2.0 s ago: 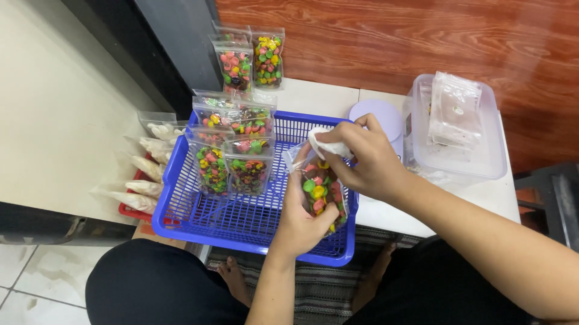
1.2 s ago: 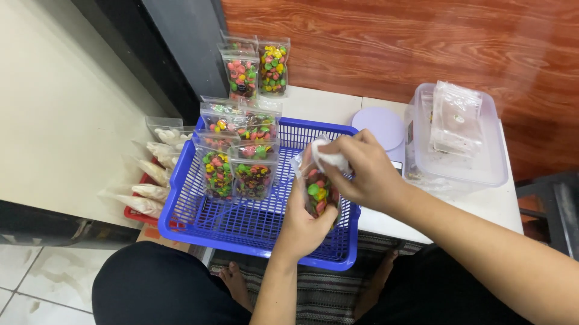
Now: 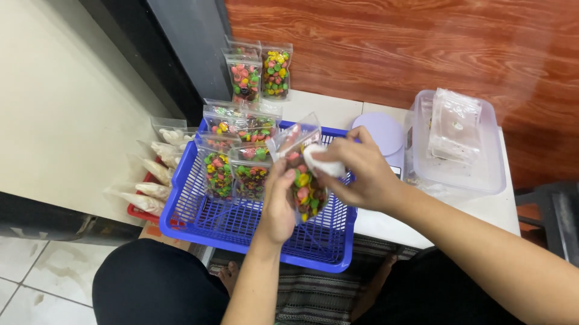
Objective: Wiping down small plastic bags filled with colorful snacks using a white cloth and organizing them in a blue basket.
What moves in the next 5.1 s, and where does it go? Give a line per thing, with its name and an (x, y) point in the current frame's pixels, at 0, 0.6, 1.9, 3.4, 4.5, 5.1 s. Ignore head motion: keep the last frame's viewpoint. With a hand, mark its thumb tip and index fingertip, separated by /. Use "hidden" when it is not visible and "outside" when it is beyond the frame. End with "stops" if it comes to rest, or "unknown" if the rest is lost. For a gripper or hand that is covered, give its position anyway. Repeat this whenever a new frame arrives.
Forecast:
white cloth: (323, 162) (301, 178) (309, 156) (288, 203) (297, 171) (317, 160)
clear bag of pink, green and brown snacks: (301, 172) (307, 123) (299, 168) (285, 169) (291, 194) (287, 193)
left hand: (295, 167)/(312, 152) (294, 99)/(309, 116) (290, 158)/(291, 136) (268, 156)/(300, 153) (283, 164)/(314, 154) (296, 211)/(293, 150)
right hand: (317, 171)/(312, 159) (303, 176)/(294, 178) (311, 166)/(301, 154) (289, 209)/(280, 198) (299, 180)/(292, 171) (309, 165)/(314, 158)

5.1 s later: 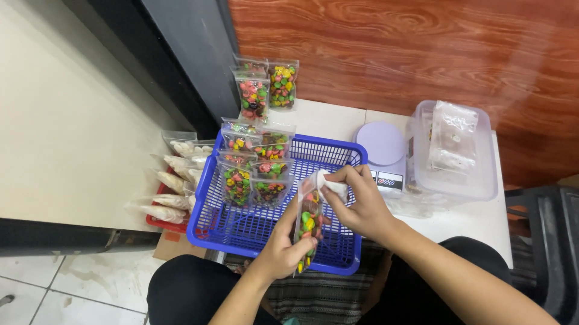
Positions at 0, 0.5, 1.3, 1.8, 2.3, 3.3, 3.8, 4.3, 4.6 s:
white cloth: (332, 186) (324, 193) (371, 171) (317, 201) (323, 182) (318, 198) (302, 253) (292, 259) (307, 226)
clear bag of pink, green and brown snacks: (308, 220) (307, 214) (312, 221) (307, 216) (313, 217) (293, 206) (287, 206) (294, 206) (303, 217)
left hand: (317, 236)/(311, 181) (312, 229)/(317, 181) (327, 228)/(277, 167) (321, 222)/(313, 184) (329, 228)/(313, 179) (275, 187)/(285, 168) (268, 189)/(279, 166) (276, 186)/(292, 167) (297, 196)/(307, 170)
right hand: (325, 191)/(329, 184) (319, 199)/(323, 192) (368, 178)/(370, 167) (316, 208)/(313, 201) (322, 187)/(322, 182) (313, 209)/(310, 202) (292, 263)/(298, 255) (286, 266)/(292, 258) (294, 235)/(303, 227)

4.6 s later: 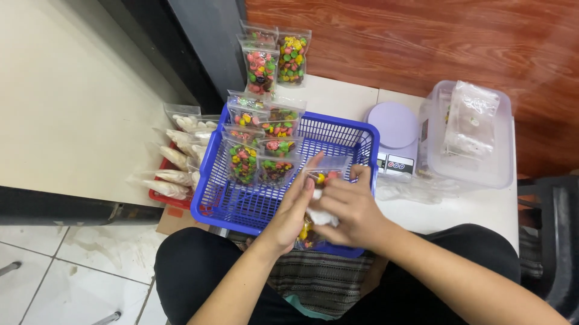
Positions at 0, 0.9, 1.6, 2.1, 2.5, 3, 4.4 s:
white cloth: (320, 209) (307, 220) (315, 210) (309, 217) (325, 192) (337, 178) hidden
clear bag of pink, green and brown snacks: (317, 200) (261, 180) (288, 188) (310, 195) (320, 205) (326, 208) (314, 138)
left hand: (312, 178)/(322, 151) (230, 182)/(260, 153) (258, 190)/(295, 161) (267, 190)/(307, 161) (293, 189)/(323, 177) (291, 186)/(333, 185) (314, 228)/(301, 211)
right hand: (306, 218)/(315, 210) (300, 230)/(297, 217) (310, 217)/(307, 207) (309, 215)/(305, 207) (320, 197)/(318, 189) (330, 186)/(331, 177) (344, 131)/(341, 127)

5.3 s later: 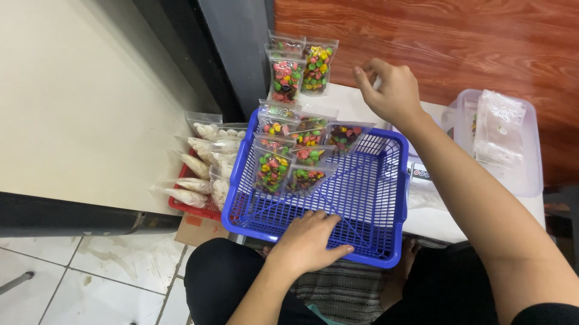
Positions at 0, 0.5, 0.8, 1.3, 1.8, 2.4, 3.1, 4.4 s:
white cloth: hidden hidden hidden hidden hidden (442, 71) (409, 166) (365, 182)
clear bag of yellow, green and pink snacks: (317, 68) (316, 72) (318, 96) (318, 96) (316, 98) (393, 51) (364, 216) (352, 203)
left hand: (352, 248)/(339, 218) (349, 238)/(338, 210) (350, 236)/(339, 209) (348, 236)/(337, 208) (350, 230)/(342, 199) (366, 217)/(367, 188) (371, 202)/(351, 179) (365, 208)/(356, 168)
right hand: (357, 70)/(361, 78) (333, 46)/(336, 42) (347, 56)/(350, 60) (336, 81)/(342, 96) (334, 80)/(334, 87) (428, 45)/(427, 50) (395, 156)/(383, 142) (360, 187)/(362, 178)

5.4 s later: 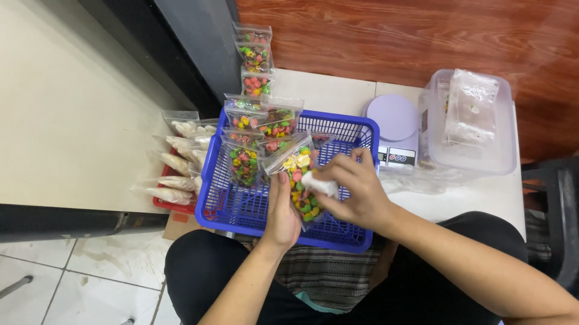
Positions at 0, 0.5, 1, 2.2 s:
white cloth: (319, 184) (312, 191) (306, 207) (310, 211)
clear bag of yellow, green and pink snacks: (299, 180) (286, 171) (262, 177) (283, 175)
left hand: (279, 171)/(285, 148) (289, 170)/(274, 145) (241, 178)/(258, 156) (256, 186)/(291, 160)
right hand: (312, 189)/(315, 182) (307, 194)/(308, 188) (301, 213)/(303, 205) (301, 212)/(302, 206)

